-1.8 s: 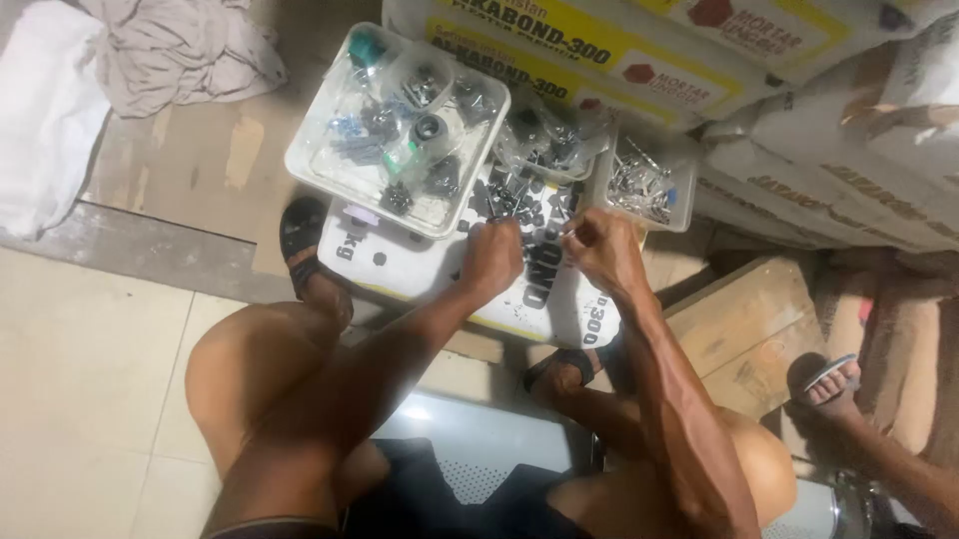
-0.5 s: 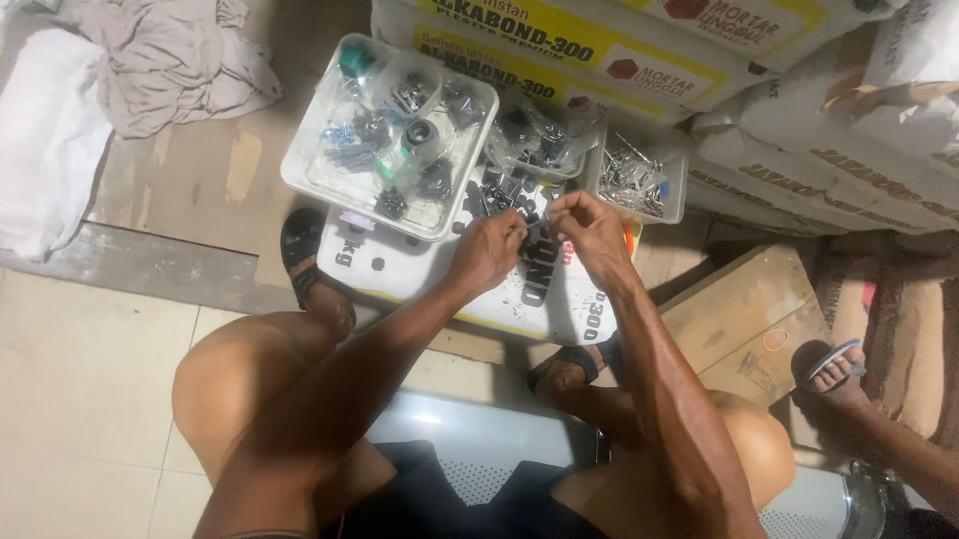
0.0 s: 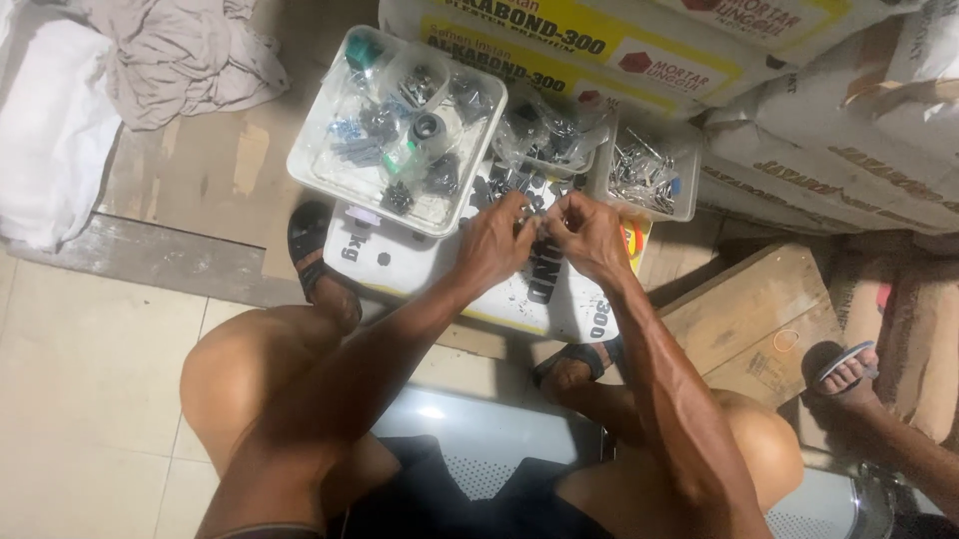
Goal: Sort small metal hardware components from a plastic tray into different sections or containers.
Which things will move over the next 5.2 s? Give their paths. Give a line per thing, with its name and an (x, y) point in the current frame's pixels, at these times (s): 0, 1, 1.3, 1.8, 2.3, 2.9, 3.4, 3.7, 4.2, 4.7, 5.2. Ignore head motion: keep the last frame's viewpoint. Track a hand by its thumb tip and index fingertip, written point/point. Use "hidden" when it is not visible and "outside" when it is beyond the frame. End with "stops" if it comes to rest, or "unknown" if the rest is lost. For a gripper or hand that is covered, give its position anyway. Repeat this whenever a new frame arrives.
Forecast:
small metal screw: hidden hidden hidden (561, 205) (533, 229) (541, 237) (570, 219) hidden hidden hidden hidden
small metal screw: hidden hidden hidden hidden hidden hidden hidden hidden hidden (567, 214) (538, 227)
left hand: (532, 220)/(530, 216) (501, 270)/(496, 278) (505, 262)/(502, 270) (537, 227)/(543, 233) (517, 233)/(517, 249) (531, 235)/(526, 244) (527, 240)/(528, 233) (504, 267)/(499, 266) (493, 275)/(490, 283) (528, 236)/(532, 241) (526, 232)/(530, 237)
right hand: (547, 224)/(547, 224) (517, 233)/(515, 219) (509, 234)/(514, 222) (566, 215)/(563, 201) (540, 233)/(535, 233) (543, 256)/(544, 248) (566, 230)/(568, 223) (554, 229)/(555, 220) (503, 231)/(506, 218) (566, 224)/(563, 215) (542, 230)/(540, 228)

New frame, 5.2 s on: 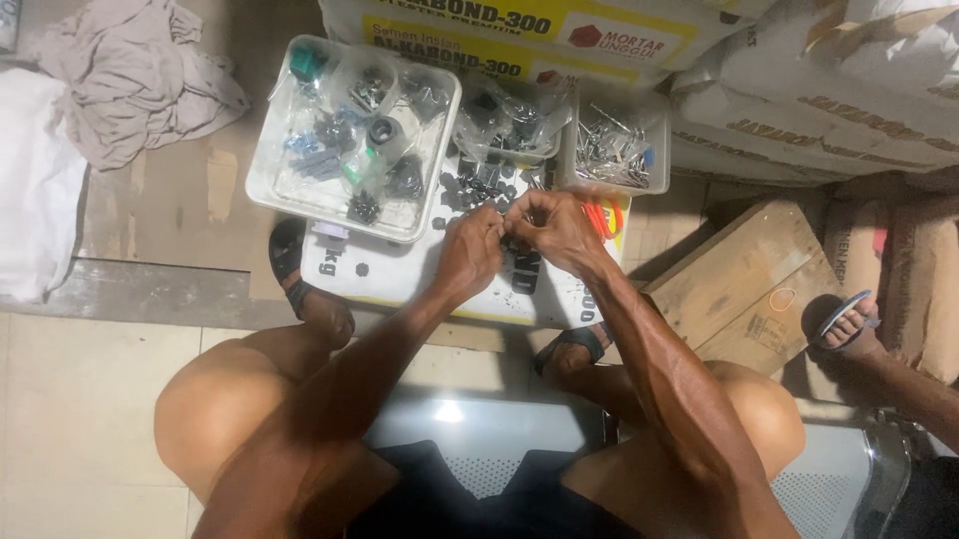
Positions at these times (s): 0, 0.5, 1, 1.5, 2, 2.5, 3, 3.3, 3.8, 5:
small metal screw: hidden hidden hidden hidden (577, 211) (547, 200) (551, 194) (533, 202) hidden hidden
left hand: (493, 227)/(498, 233) (507, 210)/(502, 217) (478, 220)/(481, 228) (484, 244)/(485, 244) (519, 234)/(537, 203) (511, 218)/(518, 230) (527, 205)/(530, 192) (517, 192)/(519, 190) (490, 248)/(485, 250) (510, 210)/(520, 209)
right hand: (507, 224)/(504, 222) (519, 226)/(518, 219) (541, 234)/(538, 222) (497, 210)/(501, 201) (585, 217)/(572, 203) (550, 199)/(553, 193) (550, 198)/(552, 194) (530, 219)/(533, 199) (543, 224)/(540, 211) (547, 189)/(542, 175)

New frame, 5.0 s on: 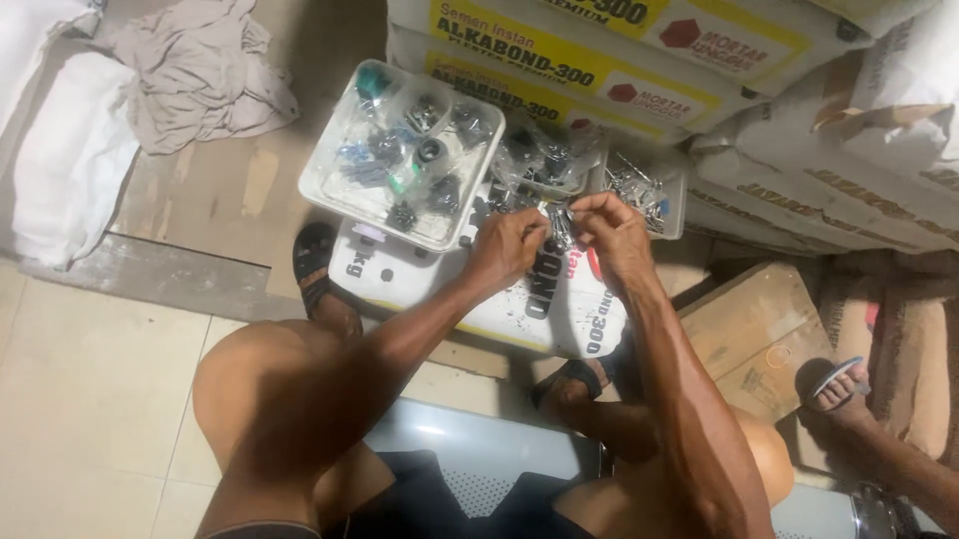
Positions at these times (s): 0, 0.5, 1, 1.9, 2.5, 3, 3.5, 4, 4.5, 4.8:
small metal screw: (572, 216) (549, 244) (555, 239) hidden hidden hidden hidden hidden hidden hidden
small metal screw: hidden hidden hidden hidden (552, 232) (551, 236) (558, 234) (574, 235) hidden hidden
left hand: (542, 231)/(551, 232) (535, 249)/(532, 258) (543, 232)/(542, 238) (508, 294)/(502, 299) (533, 245)/(537, 246) (539, 239)/(538, 249) (547, 234)/(549, 235) (521, 257)/(517, 256) (505, 300)/(501, 306) (502, 289)/(499, 296)
right hand: (580, 216)/(576, 204) (557, 250)/(554, 243) (550, 247)/(553, 239) (510, 228)/(507, 209) (560, 230)/(555, 225) (561, 240)/(552, 231) (555, 243)/(556, 228) (572, 265)/(569, 242) (497, 233)/(486, 204) (504, 257)/(500, 225)

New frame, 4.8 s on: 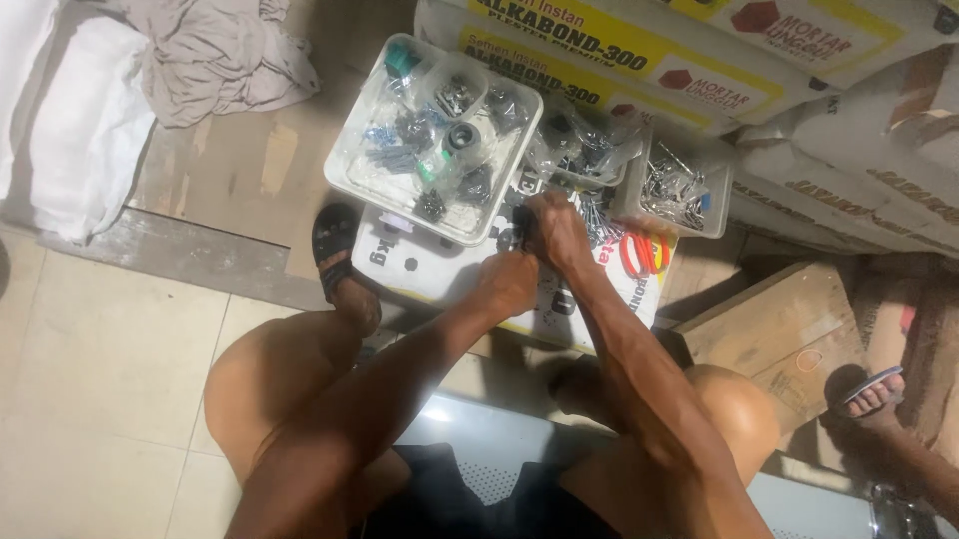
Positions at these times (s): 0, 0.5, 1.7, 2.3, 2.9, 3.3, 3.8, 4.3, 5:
small metal screw: hidden hidden hidden hidden hidden (595, 236) (607, 242) (572, 233) hidden
left hand: (529, 279)/(526, 286) (572, 234)/(578, 240) (547, 225)/(541, 231) (540, 259)/(533, 258) (545, 238)/(552, 237) (556, 230)/(555, 239) (548, 232)/(550, 233) (552, 218)/(555, 213) (538, 244)/(537, 249)
right hand: (529, 243)/(528, 209) (599, 221)/(599, 207) (598, 244)/(593, 232) (594, 251)/(592, 231) (589, 253)/(592, 239) (593, 247)/(596, 242) (595, 245)/(596, 240) (586, 253)/(578, 233) (553, 226)/(560, 222)

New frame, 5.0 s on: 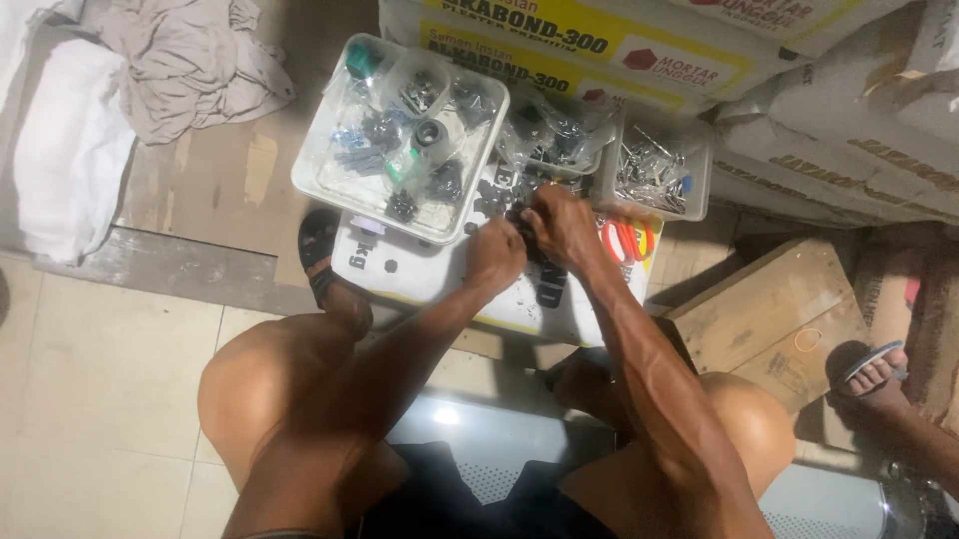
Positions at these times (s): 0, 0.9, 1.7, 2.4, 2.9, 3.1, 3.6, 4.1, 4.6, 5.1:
small metal screw: hidden hidden hidden (559, 234) (558, 225) (558, 228) (548, 207) hidden hidden hidden
left hand: (514, 238)/(515, 243) (514, 243)/(517, 251) (521, 247)/(529, 239) (526, 220)/(529, 214) (530, 218)/(530, 213) (531, 219)/(533, 211) (529, 212)/(535, 205) (516, 259)/(513, 257) (527, 250)/(533, 248) (534, 239)/(534, 253)
right hand: (529, 219)/(535, 214) (547, 241)/(554, 231) (555, 235)/(557, 226) (563, 243)/(556, 232) (564, 234)/(558, 222) (565, 235)/(558, 222) (543, 217)/(541, 193) (550, 208)/(538, 202) (559, 246)/(558, 231) (575, 229)/(566, 222)

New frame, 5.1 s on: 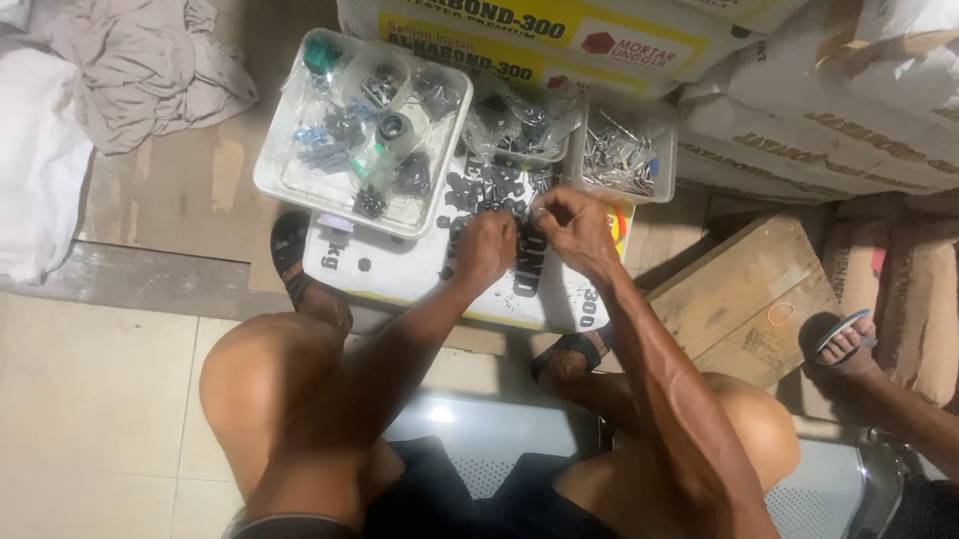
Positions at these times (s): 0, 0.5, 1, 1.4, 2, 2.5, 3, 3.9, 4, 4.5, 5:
small metal screw: (539, 213) (516, 202) (518, 215) (507, 225) hidden hidden hidden hidden hidden hidden hidden
small metal screw: hidden hidden hidden hidden hidden hidden (546, 217) (517, 221) (523, 219) hidden hidden
left hand: (507, 230)/(507, 244) (496, 204)/(496, 193) (500, 202)/(500, 189) (497, 210)/(502, 202) (483, 225)/(489, 227) (482, 247)/(488, 252) (495, 245)/(498, 253) (508, 227)/(516, 225) (503, 224)/(513, 219) (475, 225)/(475, 206) (486, 241)/(489, 238)
right hand: (544, 217)/(535, 210) (523, 217)/(521, 204) (525, 219)/(524, 208) (510, 234)/(510, 232) (505, 207)/(514, 201) (544, 230)/(541, 225) (545, 226)/(544, 219) (514, 238)/(516, 221) (513, 231)/(512, 214) (519, 206)/(521, 186) (534, 218)/(548, 204)

